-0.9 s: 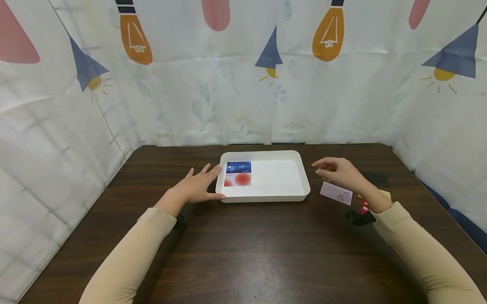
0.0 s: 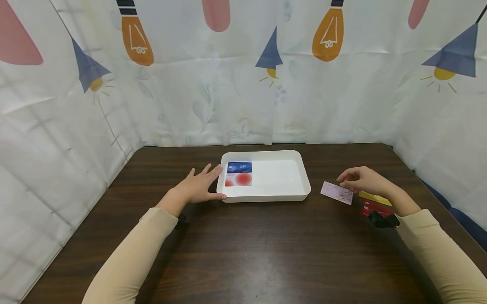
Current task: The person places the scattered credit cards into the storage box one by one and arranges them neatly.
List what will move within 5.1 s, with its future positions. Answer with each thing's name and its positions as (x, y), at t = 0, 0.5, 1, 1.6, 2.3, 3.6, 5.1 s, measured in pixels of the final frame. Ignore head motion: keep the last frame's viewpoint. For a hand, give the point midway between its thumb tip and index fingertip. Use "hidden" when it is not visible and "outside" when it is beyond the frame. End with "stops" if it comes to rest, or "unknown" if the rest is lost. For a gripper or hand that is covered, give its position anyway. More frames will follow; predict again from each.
lilac patterned card: (336, 193) (337, 193) (337, 193) (337, 192) (338, 191) (337, 189) (324, 165)
right hand: (335, 185) (340, 192) (343, 195) (345, 198) (345, 195) (344, 184) (333, 163)

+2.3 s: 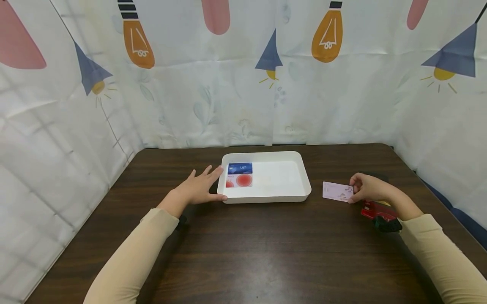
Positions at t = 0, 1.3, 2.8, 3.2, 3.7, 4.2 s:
lilac patterned card: (338, 192) (337, 190) (324, 165) (311, 162) (295, 164) (279, 165)
right hand: (346, 195) (344, 184) (333, 163) (318, 160) (302, 160) (285, 163)

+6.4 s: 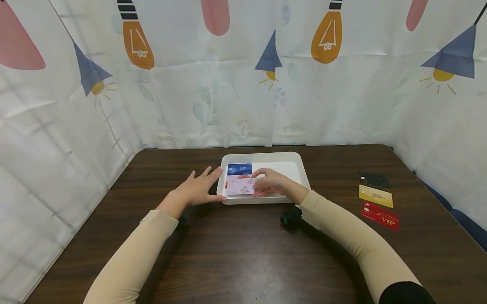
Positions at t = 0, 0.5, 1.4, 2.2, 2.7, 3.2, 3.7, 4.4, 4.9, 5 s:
right hand: (244, 184) (242, 186) (241, 191) (241, 196) (239, 196) (240, 196) (243, 188) (262, 180) (285, 174) (288, 173)

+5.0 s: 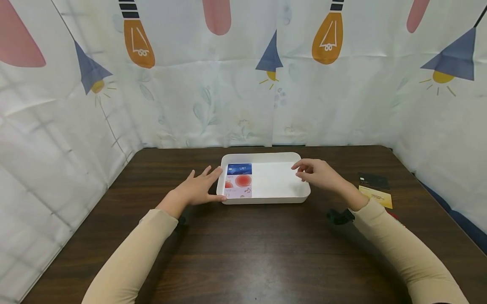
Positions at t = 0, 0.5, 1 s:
right hand: (288, 173) (309, 166) (333, 162)

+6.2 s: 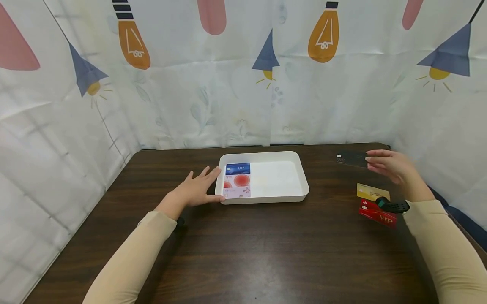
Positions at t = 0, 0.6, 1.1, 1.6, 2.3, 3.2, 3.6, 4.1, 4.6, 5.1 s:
black credit card: (352, 159) (328, 154) (307, 152) (292, 151) (275, 152) (259, 158) (263, 158) (263, 165) stops
right hand: (363, 156) (335, 151) (315, 149) (299, 148) (283, 148) (265, 154) (268, 155) (267, 159) (264, 165) (264, 166)

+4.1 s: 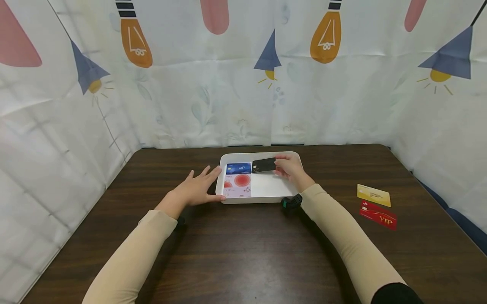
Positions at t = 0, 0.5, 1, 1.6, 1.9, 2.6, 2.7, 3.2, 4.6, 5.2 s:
right hand: (268, 159) (264, 165) (264, 166) (265, 168) (265, 168) (268, 160) (270, 159) (280, 156) (321, 172) (351, 178)

